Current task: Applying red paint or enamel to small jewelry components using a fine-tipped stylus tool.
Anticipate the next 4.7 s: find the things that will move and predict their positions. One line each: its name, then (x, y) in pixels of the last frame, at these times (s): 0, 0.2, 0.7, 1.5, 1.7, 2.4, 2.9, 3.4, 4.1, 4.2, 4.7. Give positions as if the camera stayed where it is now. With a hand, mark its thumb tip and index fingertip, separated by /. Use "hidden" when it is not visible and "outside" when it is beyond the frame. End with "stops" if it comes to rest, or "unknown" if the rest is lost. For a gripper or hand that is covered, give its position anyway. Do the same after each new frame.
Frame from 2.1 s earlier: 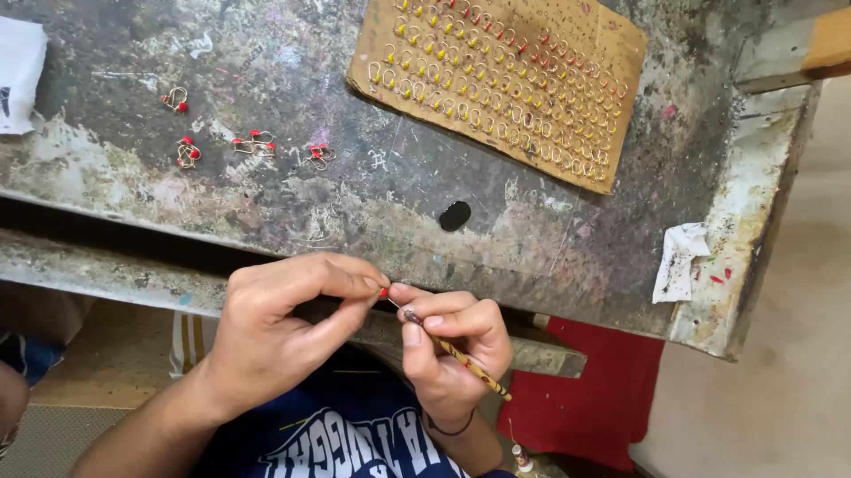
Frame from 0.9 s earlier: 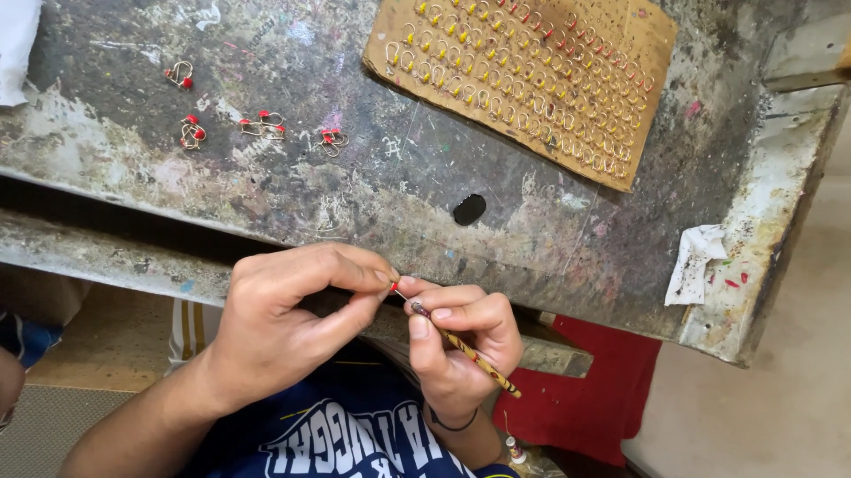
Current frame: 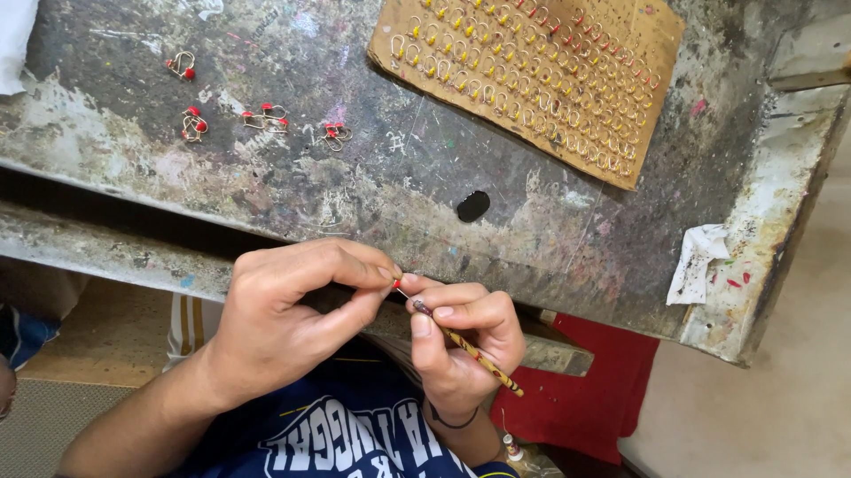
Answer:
fine-tipped stylus with yellow patterned handle: (465, 345) (470, 345) (469, 345) (467, 344) (467, 344) (561, 285) (554, 273) (469, 367) (464, 358) (462, 357) (458, 353)
small gold loop earring with red tip: (396, 283) (397, 283) (396, 284) (395, 285) (394, 285) (389, 286) (387, 292) stops
left hand: (381, 281)/(380, 290) (384, 282)/(381, 290) (387, 284)/(382, 291) (386, 284)/(380, 290) (385, 285)/(380, 292) (378, 282)/(377, 293) (373, 290)/(375, 296) (365, 297)/(368, 308) (370, 293)/(371, 303) stops
right hand: (419, 311)/(443, 320) (425, 311)/(449, 317) (422, 309)/(447, 318) (422, 308)/(447, 318) (421, 309)/(445, 317) (518, 243)/(526, 244) (517, 234)/(523, 238) (431, 333)/(454, 339) (419, 325)/(442, 334) (419, 326)/(440, 334) (413, 326)/(436, 330)

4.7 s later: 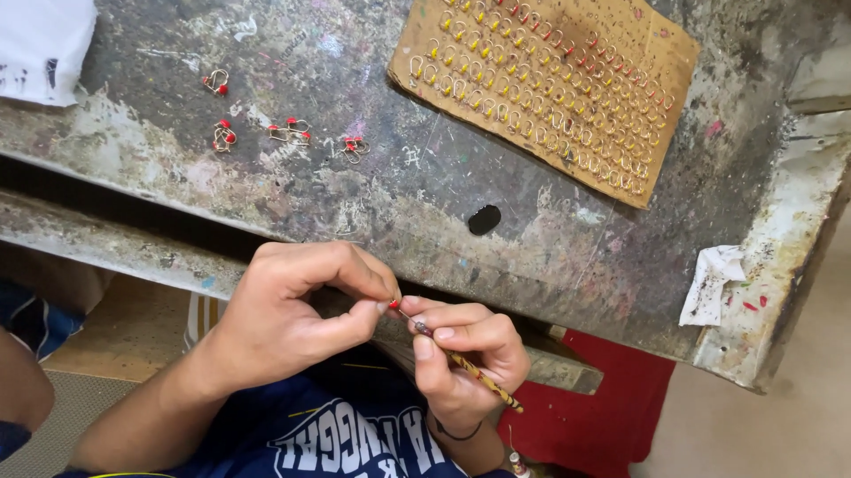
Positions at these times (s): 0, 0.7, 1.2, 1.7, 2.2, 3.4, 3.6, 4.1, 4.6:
right hand: (421, 335)/(443, 340) (418, 333)/(441, 337) (420, 334)/(442, 338) (419, 334)/(442, 339) (419, 333)/(442, 337) (421, 336)/(443, 338) (421, 334)/(443, 338) (422, 336)/(443, 338) (433, 348)/(461, 347)

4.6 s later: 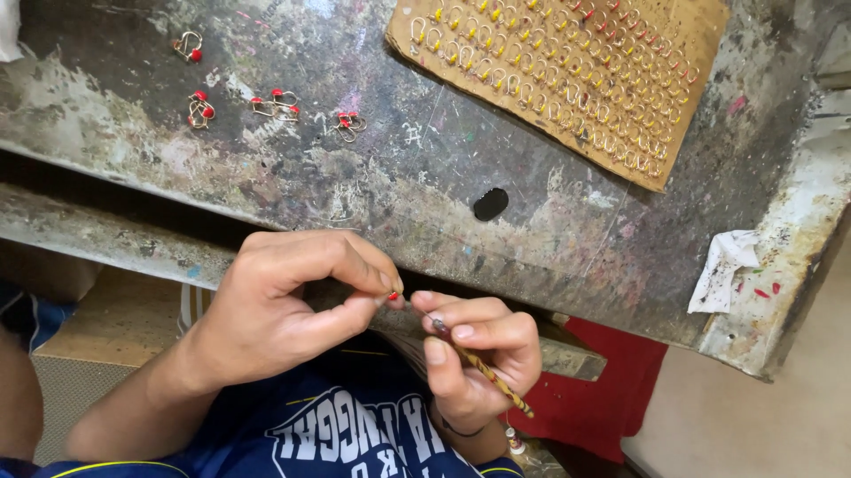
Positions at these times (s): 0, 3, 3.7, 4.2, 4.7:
fine-tipped stylus with yellow patterned handle: (481, 366) (658, 391) (636, 381) stops
right hand: (436, 341)/(465, 339) (642, 362)/(648, 356) (612, 344)/(620, 344) stops

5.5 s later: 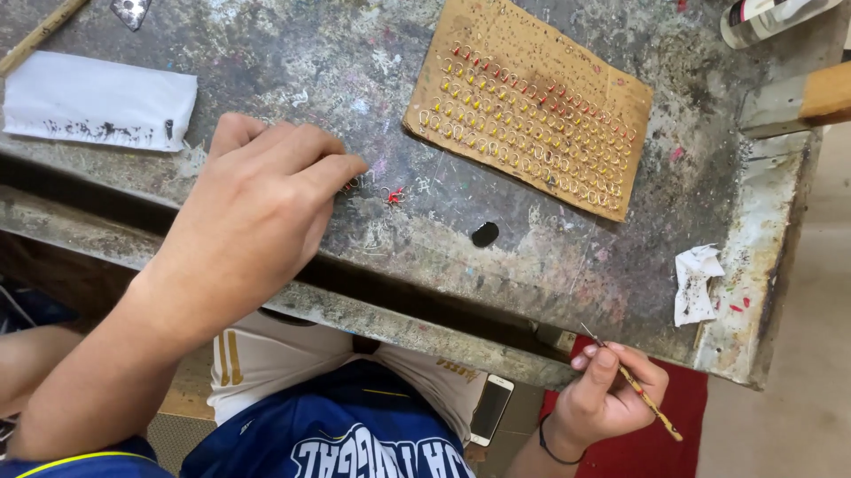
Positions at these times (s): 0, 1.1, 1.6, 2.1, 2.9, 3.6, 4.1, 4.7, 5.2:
left hand: (329, 174)/(360, 168) (290, 143)/(306, 129) (318, 146)/(320, 148) (283, 141)/(290, 145) (266, 162)/(286, 150) (285, 128)/(290, 129) (365, 167)/(375, 167) (369, 169)/(394, 169) (331, 203)/(349, 182)

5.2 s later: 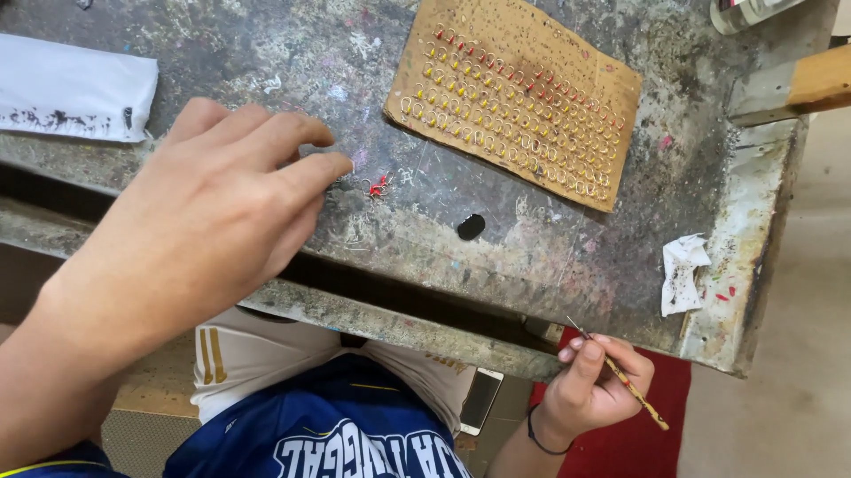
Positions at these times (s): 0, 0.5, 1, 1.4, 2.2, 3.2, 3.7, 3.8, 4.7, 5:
fine-tipped stylus with yellow patterned handle: (620, 374) (620, 376) (621, 378) (622, 376) (552, 273) (559, 273) (511, 368) (504, 366) (498, 356) (497, 355)
small gold loop earring with red tip: hidden hidden (397, 180) hidden hidden (409, 300) (435, 297) stops
left hand: (314, 197)/(333, 174) (348, 179)/(364, 179) (388, 179)/(368, 193) (398, 181)/(397, 172) (396, 301)/(410, 309) (399, 296)/(399, 307) (423, 298)/(422, 306) stops
right hand: (598, 341)/(601, 344) (597, 343)/(602, 345) (597, 344)/(602, 346) (598, 343)/(604, 346) (520, 248)/(521, 251) (525, 249)/(528, 249) (475, 335)/(489, 338) (464, 331)/(484, 336) (452, 325)/(474, 332) (452, 326)/(472, 331)

